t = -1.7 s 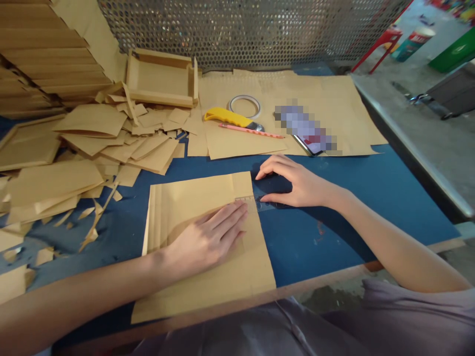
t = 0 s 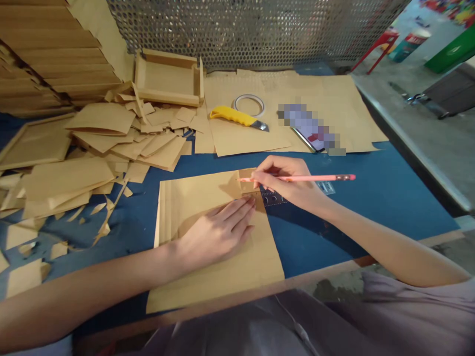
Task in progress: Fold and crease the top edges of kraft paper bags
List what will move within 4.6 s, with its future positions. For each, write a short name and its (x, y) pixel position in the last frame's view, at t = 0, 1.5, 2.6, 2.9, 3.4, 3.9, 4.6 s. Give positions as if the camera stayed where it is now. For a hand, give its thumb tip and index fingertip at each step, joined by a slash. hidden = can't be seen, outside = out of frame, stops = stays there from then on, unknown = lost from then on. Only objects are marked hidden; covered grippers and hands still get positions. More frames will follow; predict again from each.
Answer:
pink pencil: (297, 178) (301, 173) (306, 169) (307, 168) (307, 169) (310, 165) (311, 164)
right hand: (254, 175)/(258, 184) (262, 161)/(264, 190) (267, 157)/(269, 188) (267, 158)/(269, 188) (266, 157)/(270, 188) (270, 154)/(274, 185) (270, 154)/(274, 185)

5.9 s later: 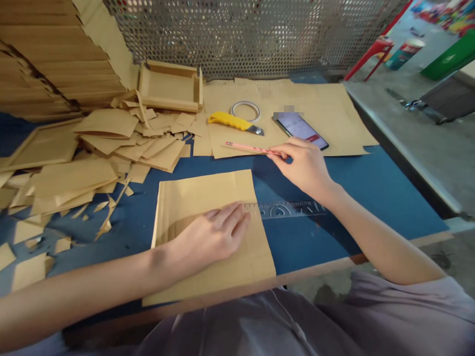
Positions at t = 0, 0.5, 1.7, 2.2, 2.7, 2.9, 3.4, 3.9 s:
kraft paper bag: (209, 235) (209, 235) (221, 222) (238, 231) (233, 227) (233, 224) (234, 236) (233, 238)
clear plastic ruler: (284, 209) hidden hidden (217, 159) stops
right hand: (271, 154)/(266, 156) (276, 148)/(270, 145) (268, 159)/(256, 170) (263, 180)/(257, 167) (275, 164)/(263, 150) (271, 170)/(264, 144) (254, 208)/(243, 179) (252, 206)/(242, 185)

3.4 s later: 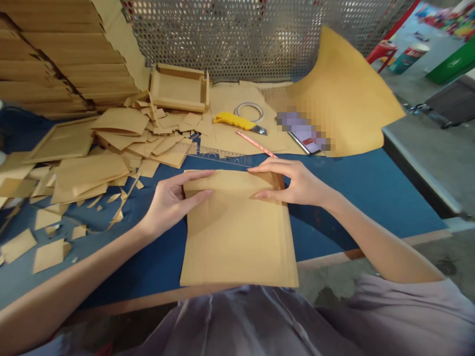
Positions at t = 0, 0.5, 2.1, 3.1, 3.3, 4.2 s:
left hand: (216, 192)/(214, 175) (221, 197)/(218, 158) (235, 180)/(234, 179) (240, 188)/(239, 191) (239, 186)/(238, 188) (240, 186)/(240, 191)
right hand: (257, 201)/(247, 174) (256, 200)/(247, 180) (266, 168)/(260, 147) (254, 185)/(254, 181) stops

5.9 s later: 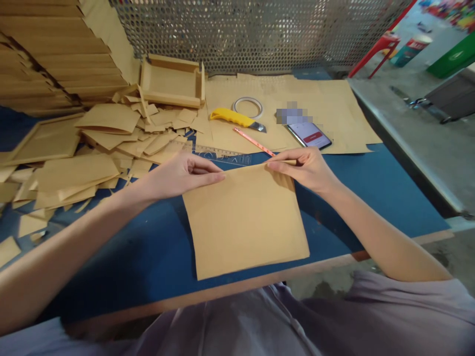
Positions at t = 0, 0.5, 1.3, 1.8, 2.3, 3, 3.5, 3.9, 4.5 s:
kraft paper bag: (246, 219) (248, 210) (247, 204) (246, 203) (245, 207) (250, 237) (253, 254) (251, 257) (245, 234)
left hand: (228, 180)/(229, 184) (225, 174)/(225, 172) (223, 166)/(222, 162) (219, 162)/(219, 160) (221, 165)/(219, 164) (236, 188)/(235, 190) (238, 200)/(238, 207) (239, 204)/(238, 208) (230, 186)/(230, 191)
right hand: (268, 168)/(264, 168) (269, 163)/(266, 162) (272, 158)/(269, 157) (271, 157)/(269, 158) (270, 160)/(268, 163) (260, 188)/(257, 192) (252, 201)/(248, 205) (245, 201)/(245, 208) (243, 185)/(243, 191)

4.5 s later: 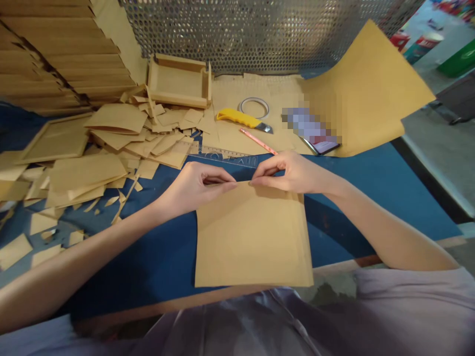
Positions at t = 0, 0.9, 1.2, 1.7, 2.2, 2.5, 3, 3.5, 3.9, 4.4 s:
kraft paper bag: (252, 235) (261, 232) (249, 224) (229, 217) (234, 213) (235, 215) (244, 221) (241, 220) (257, 230) (256, 241)
left hand: (239, 188)/(238, 192) (227, 185)/(226, 188) (218, 178)/(215, 181) (201, 174)/(199, 174) (198, 171)/(197, 171) (201, 174)/(199, 174) (205, 182)/(205, 184) (203, 180)/(204, 179) (207, 192)/(215, 189) (229, 196)/(225, 199)
right hand: (251, 186)/(251, 192) (266, 183)/(265, 188) (270, 175)/(272, 182) (283, 165)/(281, 171) (277, 161)/(282, 177) (274, 165)/(280, 176) (278, 168)/(286, 179) (278, 164)/(273, 177) (278, 176)/(277, 181) (268, 189)/(270, 193)

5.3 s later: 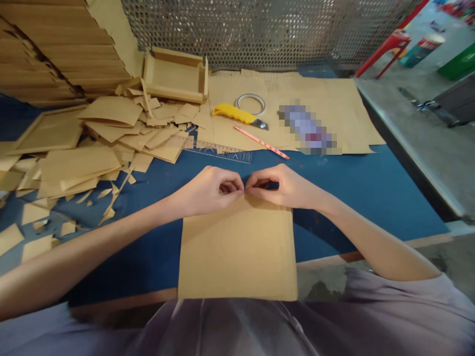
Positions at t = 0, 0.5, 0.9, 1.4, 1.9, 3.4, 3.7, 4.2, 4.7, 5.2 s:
kraft paper bag: (238, 246) (246, 232) (251, 232) (251, 237) (233, 234) (243, 236) (243, 238) (243, 238) (239, 239) (240, 236)
clear plastic ruler: (220, 152) (220, 152) (220, 152) (220, 152) (220, 152) (220, 152) (220, 152) (231, 162) (242, 172) (261, 171)
left hand: (243, 194)/(243, 199) (225, 185)/(223, 190) (202, 189)/(200, 195) (218, 178)/(219, 177) (231, 184)/(226, 190) (233, 193)/(246, 190) (233, 216)/(249, 195) (231, 211)/(243, 192) (228, 205)/(235, 197) (227, 206)/(240, 194)
right hand: (249, 193)/(247, 198) (256, 182)/(255, 187) (258, 183)/(259, 185) (257, 184)/(257, 188) (268, 178)/(268, 183) (263, 153)/(259, 154) (227, 163)/(220, 155) (227, 151)/(227, 153) (244, 175)/(258, 179) (256, 174)/(273, 176)

